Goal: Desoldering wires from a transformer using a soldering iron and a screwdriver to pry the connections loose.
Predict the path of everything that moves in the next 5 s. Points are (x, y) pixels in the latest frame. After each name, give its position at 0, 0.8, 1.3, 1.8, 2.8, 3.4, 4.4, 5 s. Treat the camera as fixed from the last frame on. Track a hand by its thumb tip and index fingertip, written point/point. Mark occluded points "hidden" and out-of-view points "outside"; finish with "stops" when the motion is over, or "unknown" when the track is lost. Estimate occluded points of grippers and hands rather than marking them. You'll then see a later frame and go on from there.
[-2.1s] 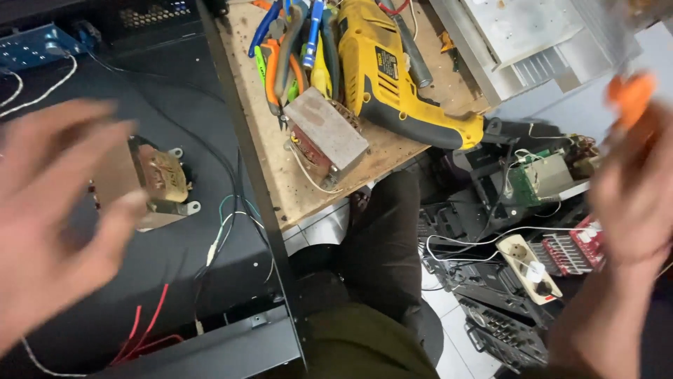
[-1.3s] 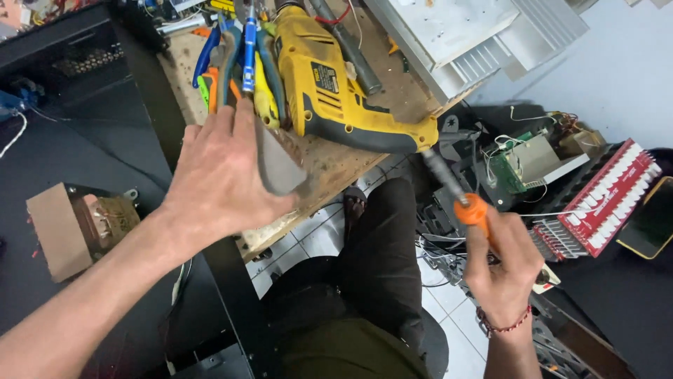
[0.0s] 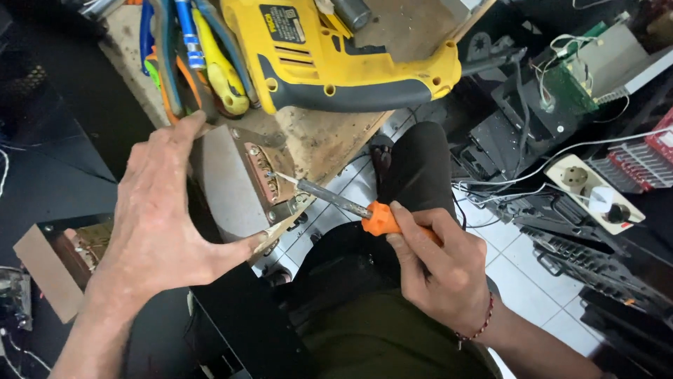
grey metal 10A transformer: (242, 181) (241, 174) (242, 167) (251, 175) (248, 158) (252, 154) (257, 161) (259, 162)
orange-handled soldering iron: (382, 219) (377, 228) (375, 228) (380, 222) (362, 258) (357, 262) (361, 242) (364, 245)
left hand: (263, 244)/(201, 120) (260, 239)/(198, 124) (262, 235)/(191, 127) (265, 236)/(191, 116) (267, 240)/(201, 134) (267, 242)/(186, 126) (267, 239)/(192, 121) (267, 239)/(195, 127)
right hand: (396, 232)/(398, 206) (388, 245)/(391, 222) (392, 248)/(388, 220) (400, 237)/(383, 228) (371, 281)/(384, 283) (369, 286)/(369, 256) (371, 264)/(377, 238) (372, 270)/(378, 243)

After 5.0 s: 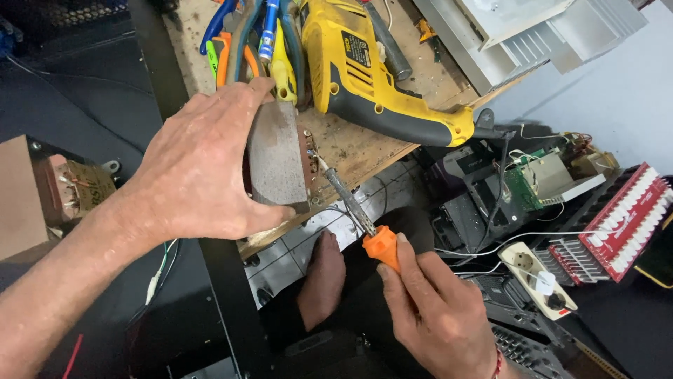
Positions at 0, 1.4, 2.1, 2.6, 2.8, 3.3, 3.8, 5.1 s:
orange-handled soldering iron: (382, 244) (394, 234) (419, 203) (420, 176) (422, 171) (407, 204) stops
right hand: (384, 272)/(399, 242) (401, 259)/(412, 227) (434, 221)/(438, 191) (439, 181)/(428, 157) (441, 178)/(428, 155) (422, 216)/(419, 194) (422, 217)/(426, 201) (416, 221)/(424, 203)

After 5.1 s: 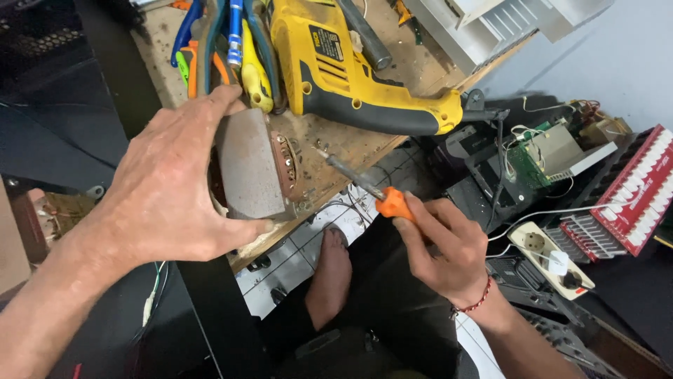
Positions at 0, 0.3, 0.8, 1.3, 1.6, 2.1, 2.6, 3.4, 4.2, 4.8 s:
orange-handled soldering iron: (392, 203) (394, 205) (391, 232) (378, 250) (378, 254) (376, 256) (375, 258) (374, 260) (369, 257) (360, 267)
left hand: (266, 231)/(232, 87) (258, 229)/(235, 90) (258, 236)/(232, 96) (281, 236)/(226, 106) (282, 236)/(230, 105) (277, 236)/(230, 104) stops
right hand: (405, 218)/(411, 200) (403, 219)/(409, 199) (400, 247)/(404, 227) (393, 269)/(394, 241) (392, 277)/(395, 246) (386, 284)/(390, 245) (383, 284)/(392, 251) (386, 283)/(384, 250) (385, 278)/(384, 253) (368, 299)/(374, 269)

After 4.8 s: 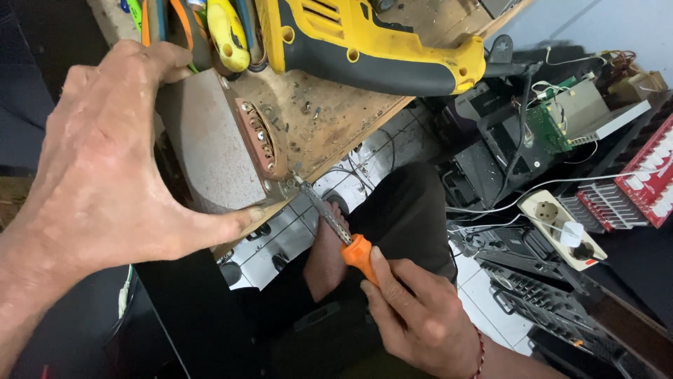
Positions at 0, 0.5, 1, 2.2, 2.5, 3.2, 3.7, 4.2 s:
left hand: (254, 224)/(182, 62) (250, 225)/(182, 63) (248, 225)/(183, 64) (243, 225)/(179, 55) (241, 225)/(176, 55) stops
right hand: (368, 287)/(374, 255) (372, 288)/(376, 249) (359, 288)/(365, 256) (360, 288)/(369, 253) (356, 287)/(367, 259) (361, 285)/(368, 248) (358, 285)/(358, 268) (366, 277)/(372, 245)

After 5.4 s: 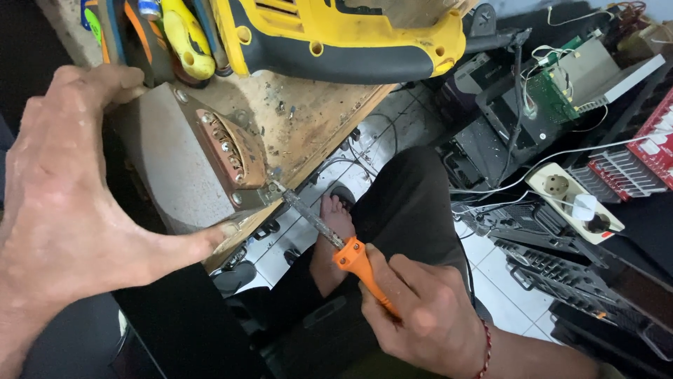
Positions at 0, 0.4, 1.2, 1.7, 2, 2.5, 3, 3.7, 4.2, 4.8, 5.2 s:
orange-handled soldering iron: (352, 257) (354, 261) (362, 242) (377, 239) (395, 206) (353, 199) (340, 209) (339, 220) (329, 216) stops
left hand: (218, 235)/(127, 74) (217, 234)/(126, 75) (213, 228)/(126, 80) (174, 229)/(132, 47) (178, 236)/(157, 49) (205, 239)/(155, 55) (190, 233)/(163, 71) (194, 237)/(155, 64) (207, 225)/(164, 61) (209, 226)/(175, 66) (209, 227)/(177, 70)
right hand: (367, 281)/(368, 252) (364, 291)/(365, 260) (371, 275)/(373, 245) (397, 258)/(391, 223) (411, 234)/(413, 193) (373, 234)/(372, 195) (359, 239)/(360, 206) (359, 246)/(352, 212) (347, 246)/(339, 222) (347, 248)/(336, 230) (345, 250)/(337, 223)

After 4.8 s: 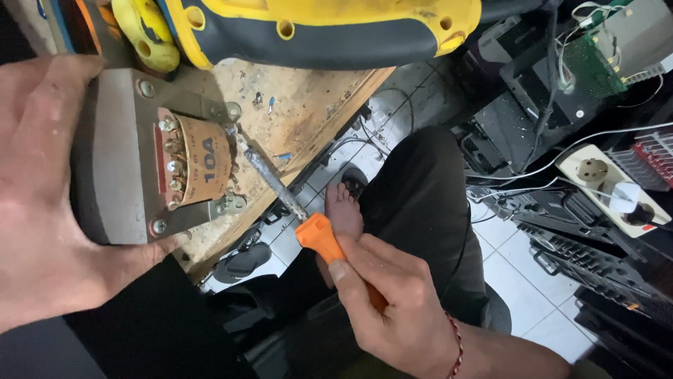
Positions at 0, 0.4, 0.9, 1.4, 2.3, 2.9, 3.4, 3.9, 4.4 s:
orange-handled soldering iron: (314, 232) (314, 232) (313, 235) (308, 233) (285, 246) (286, 244) (302, 237) (303, 239) (329, 249)
left hand: (182, 243)/(116, 65) (183, 244)/(120, 70) (182, 239)/(122, 66) (179, 237)/(119, 57) (175, 242)/(133, 69) (180, 233)/(119, 58) (177, 235)/(128, 66) (183, 234)/(134, 68) (164, 239)/(66, 33)
right hand: (336, 266)/(326, 242) (333, 267)/(327, 234) (326, 273)/(324, 235) (323, 272)/(320, 236) (300, 287)/(296, 240) (298, 282)/(294, 239) (314, 275)/(312, 236) (317, 276)/(311, 239) (341, 287)/(338, 262)

